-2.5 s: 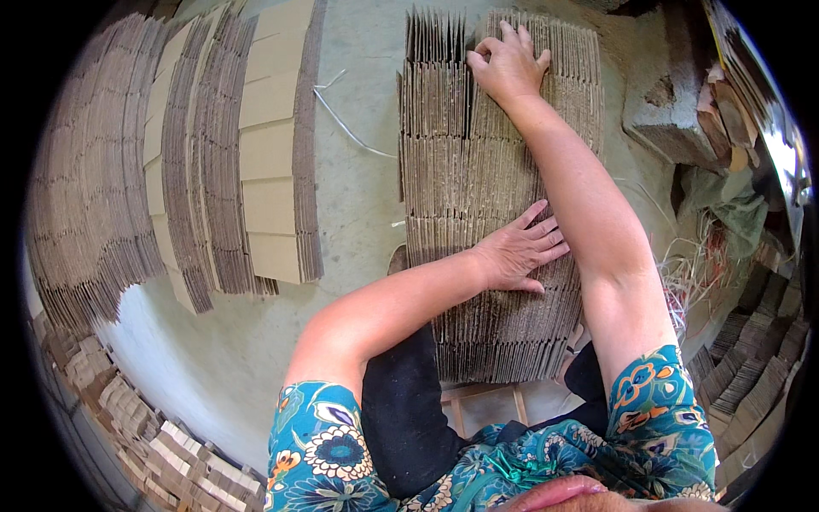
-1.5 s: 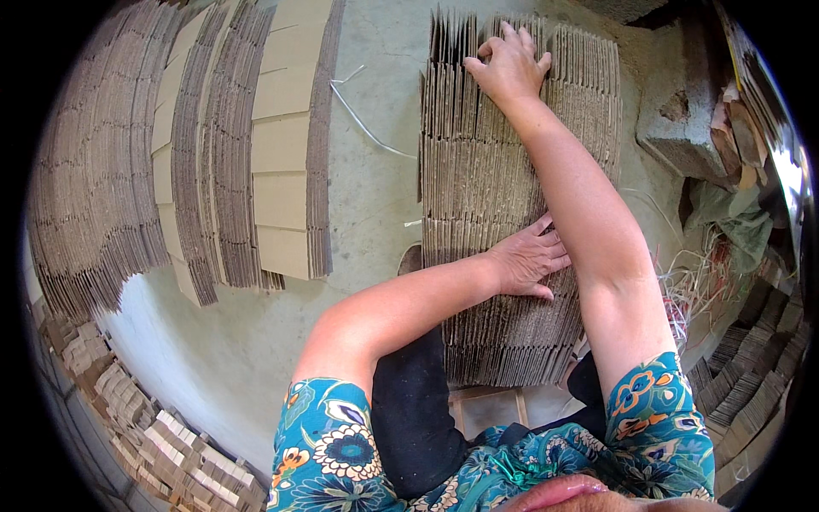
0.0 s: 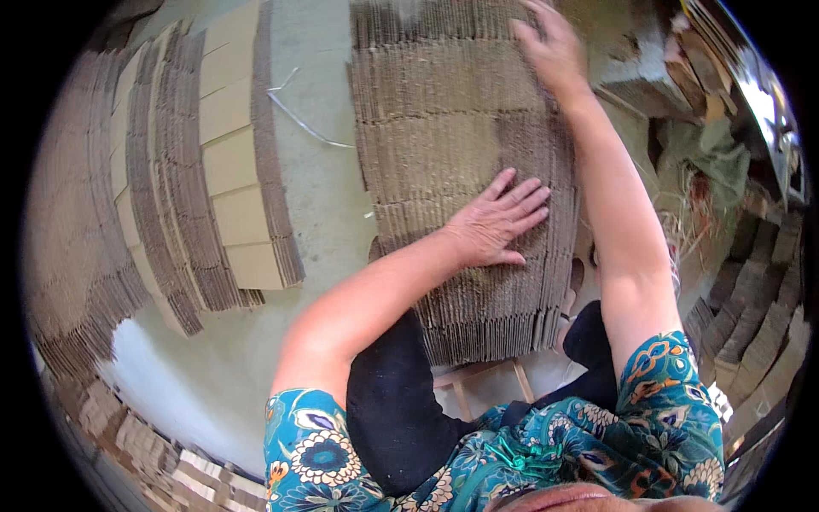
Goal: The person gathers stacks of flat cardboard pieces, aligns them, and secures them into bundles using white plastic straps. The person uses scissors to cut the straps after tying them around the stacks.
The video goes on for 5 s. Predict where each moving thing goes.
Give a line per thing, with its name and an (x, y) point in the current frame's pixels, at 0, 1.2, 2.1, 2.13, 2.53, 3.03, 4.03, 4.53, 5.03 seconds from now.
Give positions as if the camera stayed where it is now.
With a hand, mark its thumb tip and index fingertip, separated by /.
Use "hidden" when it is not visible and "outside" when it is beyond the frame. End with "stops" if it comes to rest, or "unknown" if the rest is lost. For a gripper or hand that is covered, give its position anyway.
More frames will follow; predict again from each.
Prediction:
stack of flat cardboard pieces: (463, 160) (455, 170) (447, 173) (446, 173) (471, 181) stops
white plastic strap: (305, 127) (305, 127) (552, 141) (553, 140) (516, 195) (365, 168) (378, 129) (462, 148) (443, 152)
left hand: (523, 263)/(545, 208) (525, 277)/(535, 238) (527, 276)/(533, 237) (527, 275)/(534, 236) (464, 215)/(462, 176) (420, 196)/(397, 165) (365, 150)/(367, 145) (377, 151)/(378, 139) (375, 156)/(383, 143)
right hand: (518, 33)/(525, 8) (548, 146)/(546, 139) (560, 136)/(558, 129) (559, 138)/(556, 131) (548, 177)/(531, 170) (379, 174)/(376, 168) (373, 133)/(377, 131) (338, 141)/(338, 144) (310, 183)/(313, 181)

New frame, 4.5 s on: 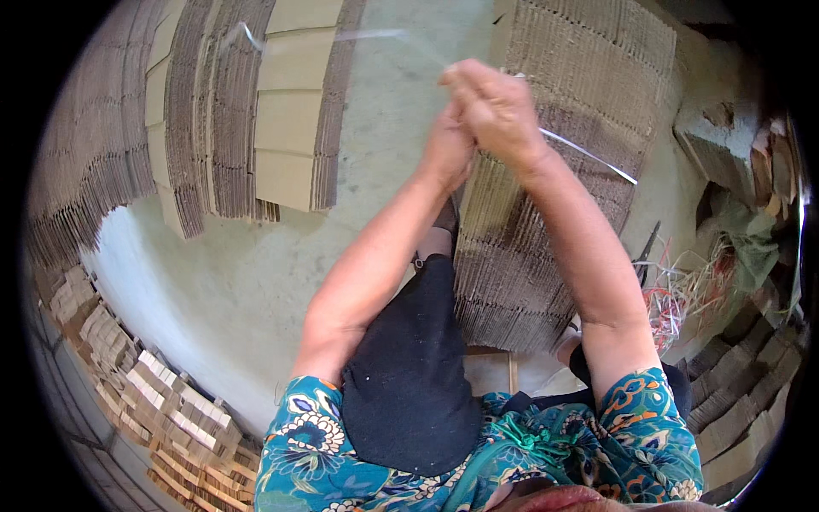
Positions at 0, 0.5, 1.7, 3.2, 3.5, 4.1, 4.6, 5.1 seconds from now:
white plastic strap: (550, 134) (533, 131) (510, 128) (491, 128) (489, 114) (480, 121) (493, 128) (542, 149)
left hand: (479, 104)/(480, 92) (475, 107)/(485, 97) (478, 106)/(497, 115) (484, 115)/(493, 112) (470, 103)/(476, 97) (449, 96)/(461, 111) (477, 83)/(475, 105) (473, 92)/(481, 107)
right hand: (452, 76)/(447, 79) (393, 109)/(394, 109) (520, 131)/(531, 130) (496, 123)/(495, 112) (499, 107)/(503, 104) (491, 102)/(492, 118) (494, 119)/(505, 121) (439, 101)/(456, 104)

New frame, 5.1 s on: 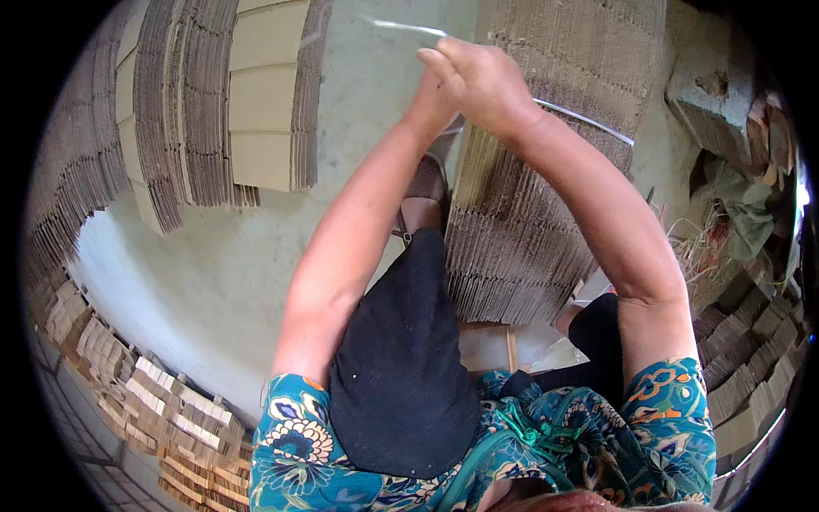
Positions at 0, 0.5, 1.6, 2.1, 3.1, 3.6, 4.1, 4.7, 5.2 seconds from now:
white plastic strap: (544, 105) (490, 88) (484, 84) (485, 72) (566, 104) stops
white plastic strap: (450, 131) (450, 131) (450, 131) (450, 131) (554, 193) (580, 213) (598, 192) (627, 181) (586, 193)
left hand: (464, 52)/(473, 68) (466, 51)/(468, 70) (476, 85)/(478, 79) (471, 77)/(475, 74) (432, 130)/(429, 119) (385, 113)/(378, 111) (336, 119)/(330, 119) (345, 139)/(341, 143) (416, 136)/(420, 140)
right hand: (429, 60)/(447, 64) (505, 81)/(504, 71) (489, 88)/(484, 85) (487, 73)/(491, 68) (638, 166)/(643, 159) (578, 216)/(579, 213) (608, 183)/(614, 182) (643, 181)/(644, 181) (516, 215)/(497, 207)

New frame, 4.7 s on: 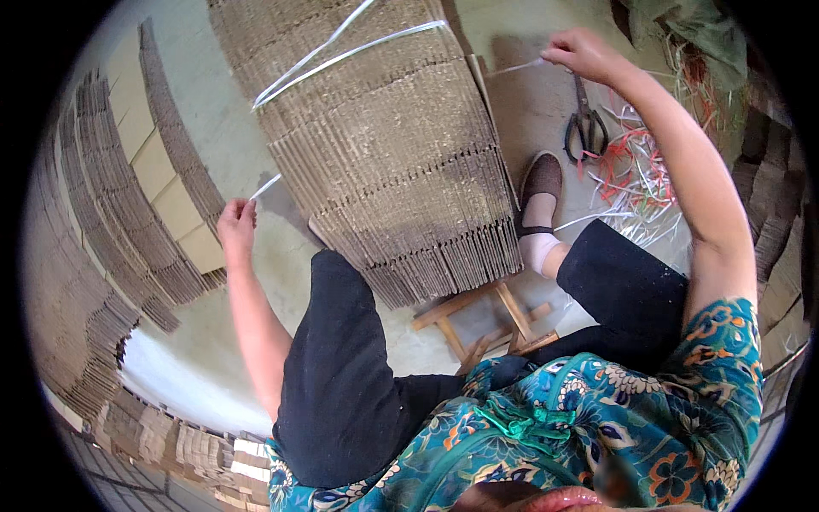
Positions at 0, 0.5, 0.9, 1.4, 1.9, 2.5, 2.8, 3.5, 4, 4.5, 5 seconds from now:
white plastic strap: (514, 68) (419, 121) (368, 144) (314, 167) (286, 167) (280, 173) (288, 167) (311, 163) (293, 167) (278, 175) (301, 176)
left hand: (249, 203)/(250, 208) (254, 184)/(260, 184) (280, 182)/(284, 165) (277, 182)/(277, 160) (288, 169)/(281, 168) (273, 167)/(285, 165) (287, 158)/(297, 159) (310, 147)/(317, 147) (291, 163)/(309, 165) (270, 175)/(275, 167) (302, 170)/(302, 170)
right hand: (540, 55)/(545, 55) (339, 200)/(322, 203) (274, 229)/(275, 224) (225, 158)/(237, 137) (293, 162)/(302, 165) (290, 174)/(309, 170) (297, 179)/(309, 163) (279, 143)/(292, 132) (297, 167)/(300, 162) (299, 173)/(308, 165) (314, 164)/(312, 161)

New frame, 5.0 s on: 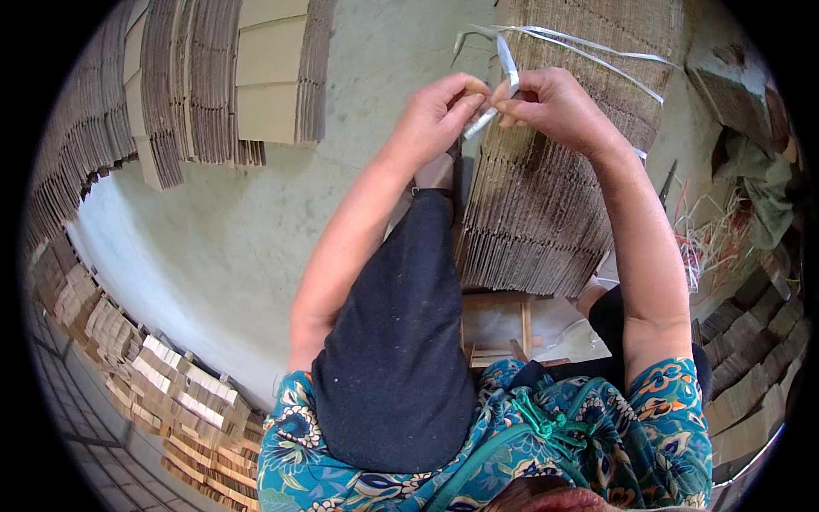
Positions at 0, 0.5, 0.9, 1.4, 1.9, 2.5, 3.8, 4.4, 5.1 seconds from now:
white plastic strap: (581, 51) (581, 51) (581, 51) (581, 51) (581, 51) (583, 62) (542, 38) (586, 54) (586, 54)
white plastic strap: (490, 108) (502, 107) (498, 96) (508, 104) (529, 108) (582, 130) (538, 112) (577, 124) (577, 124)
black scissors: (665, 192) (665, 192) (665, 192) (665, 192) (665, 192) (648, 201) (578, 78) (682, 166) hidden
left hand: (485, 102)/(482, 102) (495, 110)/(492, 101) (484, 97)/(487, 97) (480, 106)/(477, 104) (467, 101)/(467, 98) (528, 50)/(531, 23) outside/(427, 2) outside unknown
right hand: (505, 107)/(498, 103) (506, 104)/(504, 97) (502, 94)/(504, 90) (522, 101)/(526, 100) (551, 107)/(560, 103) (634, 204)/(651, 213) (580, 134)/(596, 69) (671, 172)/(691, 146) unknown

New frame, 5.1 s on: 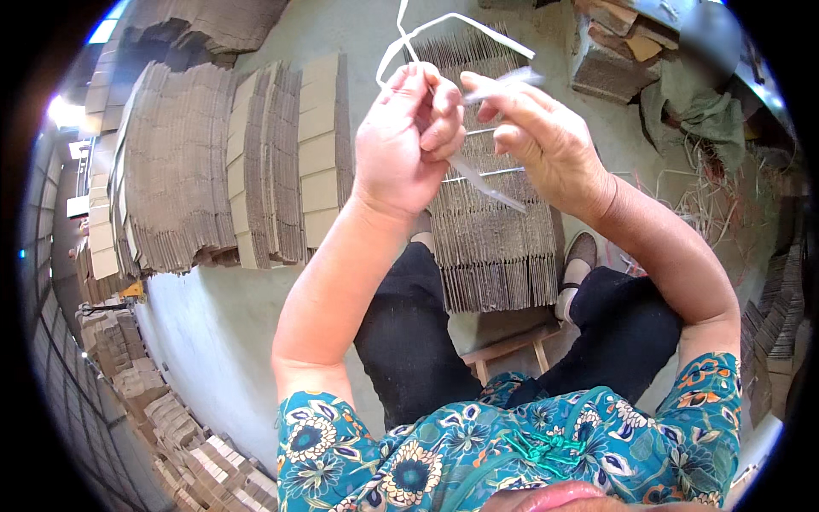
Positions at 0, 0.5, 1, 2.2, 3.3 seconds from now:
white plastic strap offcuts: (435, 83) (406, 185) (429, 195) (526, 195) (526, 213)
left hand: (413, 70)/(432, 76) (304, 130)/(326, 126) (334, 136)/(366, 128) (512, 180)/(519, 154) (521, 200)/(530, 191)
right hand: (492, 136)/(472, 95) (518, 183)/(509, 157) (481, 206)/(463, 178) (529, 174)/(507, 123) (539, 161)/(522, 150)

